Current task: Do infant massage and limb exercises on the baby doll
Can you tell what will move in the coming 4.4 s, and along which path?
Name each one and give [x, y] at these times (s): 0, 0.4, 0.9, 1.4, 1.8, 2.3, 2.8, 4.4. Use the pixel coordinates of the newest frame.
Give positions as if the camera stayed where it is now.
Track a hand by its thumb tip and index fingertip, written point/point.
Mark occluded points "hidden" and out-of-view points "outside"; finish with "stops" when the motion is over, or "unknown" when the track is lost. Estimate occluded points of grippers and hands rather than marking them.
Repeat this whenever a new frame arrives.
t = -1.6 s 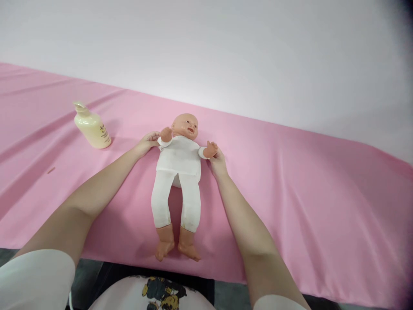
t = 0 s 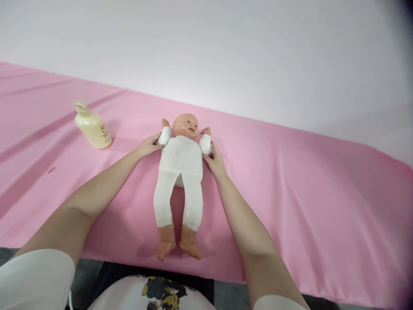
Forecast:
left hand: [165, 147]/[166, 132] [164, 150]/[167, 139] [165, 150]/[164, 145] [165, 143]/[161, 129] [165, 142]/[164, 130] [165, 142]/[163, 132] [163, 144]/[165, 132] [164, 143]/[161, 128]
right hand: [202, 153]/[210, 140] [203, 155]/[206, 147] [204, 155]/[207, 152] [204, 150]/[209, 140] [206, 150]/[212, 139] [205, 151]/[209, 141] stops

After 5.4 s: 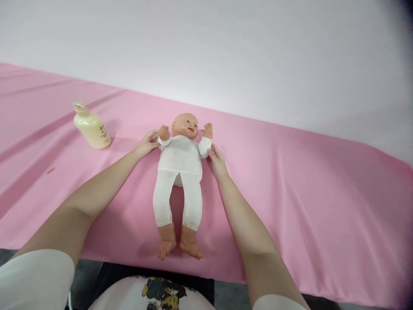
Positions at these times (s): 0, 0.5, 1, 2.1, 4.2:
left hand: [164, 144]/[163, 135] [163, 140]/[164, 136] [165, 145]/[163, 131] [163, 141]/[159, 128] [142, 123]/[146, 127]

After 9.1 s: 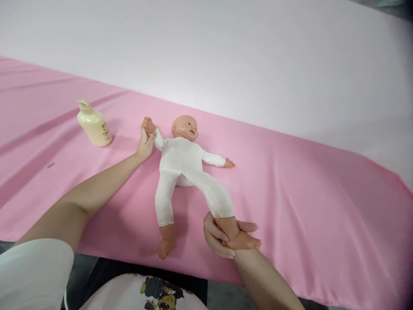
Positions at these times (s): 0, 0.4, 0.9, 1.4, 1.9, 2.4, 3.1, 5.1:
left hand: [154, 134]/[149, 118] [163, 140]/[157, 123] [170, 148]/[169, 136] [173, 155]/[178, 146] [174, 156]/[180, 151] [157, 133]/[154, 121] [165, 143]/[166, 129] [170, 148]/[171, 135]

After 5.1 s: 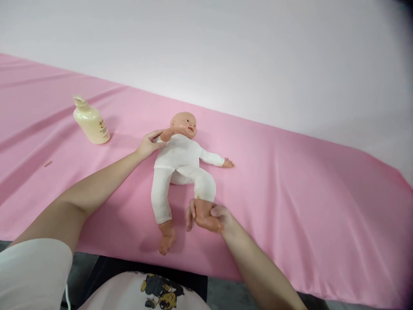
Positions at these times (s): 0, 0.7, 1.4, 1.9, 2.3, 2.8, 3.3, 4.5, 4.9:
left hand: [169, 145]/[170, 132] [173, 154]/[177, 146] [160, 134]/[154, 127] [169, 149]/[176, 142] [171, 153]/[180, 150] [161, 136]/[160, 125] unknown
right hand: [211, 214]/[194, 215] [205, 188]/[191, 194] [226, 260]/[181, 225] [210, 188]/[190, 188] [203, 185]/[190, 190] [201, 203]/[179, 204] [206, 230]/[175, 209] [205, 197]/[190, 203] [210, 241]/[176, 220]

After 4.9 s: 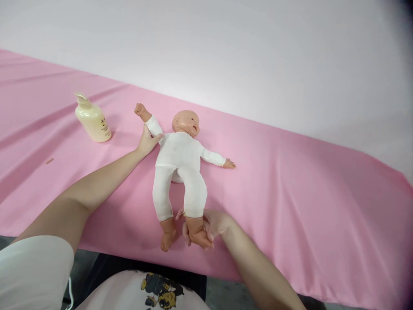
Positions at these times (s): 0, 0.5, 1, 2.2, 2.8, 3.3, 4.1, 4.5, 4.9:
left hand: [163, 134]/[154, 124] [165, 137]/[159, 123] [170, 147]/[179, 142] [157, 130]/[156, 122] [171, 148]/[179, 144] [167, 142]/[172, 132] [159, 132]/[159, 123] [171, 148]/[178, 143] [170, 146]/[177, 140]
right hand: [211, 241]/[177, 220] [233, 260]/[178, 207] [209, 194]/[184, 193] [224, 244]/[186, 209] [197, 186]/[188, 188] [205, 198]/[188, 203] [215, 234]/[180, 199] [209, 195]/[190, 187] [209, 199]/[186, 187]

